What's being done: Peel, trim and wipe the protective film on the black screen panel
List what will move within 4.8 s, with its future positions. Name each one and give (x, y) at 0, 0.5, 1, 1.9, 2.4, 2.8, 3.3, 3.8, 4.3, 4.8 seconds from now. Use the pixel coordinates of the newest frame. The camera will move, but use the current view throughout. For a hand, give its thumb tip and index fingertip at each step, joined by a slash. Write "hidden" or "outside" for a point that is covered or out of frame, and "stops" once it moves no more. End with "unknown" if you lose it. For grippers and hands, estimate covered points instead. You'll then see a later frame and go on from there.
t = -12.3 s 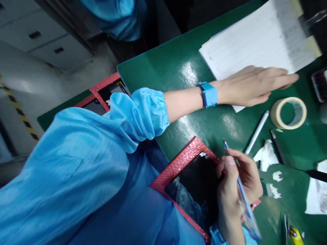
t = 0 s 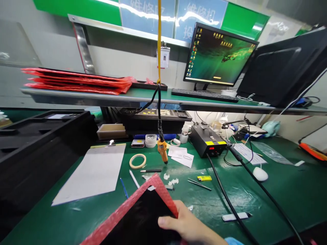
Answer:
black screen panel with red bubble wrap: (141, 223) (162, 210) (166, 234) outside (147, 244) (149, 241) outside outside (158, 239) (163, 240)
right hand: (158, 223)/(147, 217) (173, 217)/(164, 219) (172, 209)/(160, 216) (148, 199)/(148, 200) (150, 203)/(148, 205) (151, 200)/(151, 202) (153, 191)/(156, 196) (144, 204)/(152, 209) (154, 201)/(155, 206) (156, 200)/(157, 204)

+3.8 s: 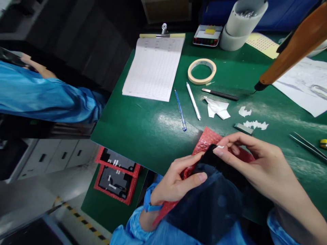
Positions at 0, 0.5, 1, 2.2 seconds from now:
black screen panel with red bubble wrap: (209, 193) (229, 203) (237, 210) (240, 214)
left hand: (211, 176)/(215, 151) (218, 187)/(215, 156) (221, 197)/(219, 163) (220, 195)/(222, 167)
right hand: (214, 146)/(218, 150) (232, 152)/(229, 157) (237, 152)/(236, 157) (234, 156)/(237, 163)

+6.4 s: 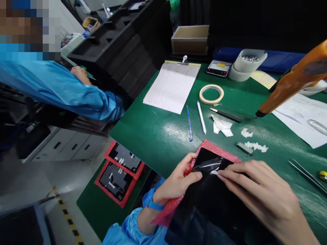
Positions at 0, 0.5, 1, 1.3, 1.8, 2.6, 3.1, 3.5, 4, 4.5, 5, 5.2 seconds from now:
black screen panel with red bubble wrap: (209, 204) (206, 202) (208, 204) (208, 205) (209, 206) (209, 211) (209, 212) (203, 218) (187, 231) (187, 234) (185, 234) (186, 228)
crumpled white wiping cloth: (222, 125) (222, 125) (222, 125) (222, 125) (222, 125) (222, 125) (222, 125) (222, 125) (198, 157) (182, 171) (183, 171) (190, 157)
left hand: (208, 174)/(202, 160) (209, 173)/(205, 159) (214, 176)/(206, 161) (214, 176)/(206, 160) (213, 173)/(205, 162) (214, 173)/(207, 163) (211, 172)/(206, 164) (206, 183)/(204, 175) (191, 194)/(190, 190) (193, 194)/(187, 190) (197, 198)/(187, 191) (195, 197)/(189, 191)
right hand: (230, 174)/(222, 175) (220, 171)/(214, 171) (220, 175)/(212, 174) (222, 176)/(212, 175) (222, 177)/(214, 174) (222, 177)/(215, 176) (223, 179)/(217, 176) (224, 128)/(222, 119) (195, 159)/(195, 152) (173, 173)/(186, 176) (175, 168)/(186, 173) (182, 159)/(192, 161)

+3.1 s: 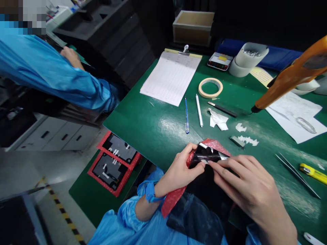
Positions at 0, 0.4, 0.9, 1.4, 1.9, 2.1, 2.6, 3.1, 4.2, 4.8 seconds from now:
black screen panel with red bubble wrap: (202, 197) (196, 203) (180, 214) (180, 216) (178, 217) (180, 211) (180, 211) (182, 210) (184, 208) (181, 206)
crumpled white wiping cloth: (218, 120) (219, 119) (195, 147) (179, 161) (179, 160) (187, 148) (181, 159) (192, 162) (186, 149) (212, 141)
left hand: (205, 162)/(201, 155) (200, 172)/(198, 165) (186, 182)/(185, 178) (188, 181)/(182, 179) (191, 185)/(182, 180) (190, 185)/(184, 179) (191, 186)/(183, 179) (191, 184)/(186, 180) (188, 183)/(184, 180) (189, 182)/(185, 180)
right hand: (217, 168)/(211, 166) (221, 122)/(219, 113) (192, 149)/(192, 143) (169, 162)/(181, 166) (171, 158)/(182, 163) (179, 149)/(188, 152) (173, 158)/(179, 161) (182, 166)/(191, 166) (173, 150)/(187, 152) (195, 177)/(204, 174)

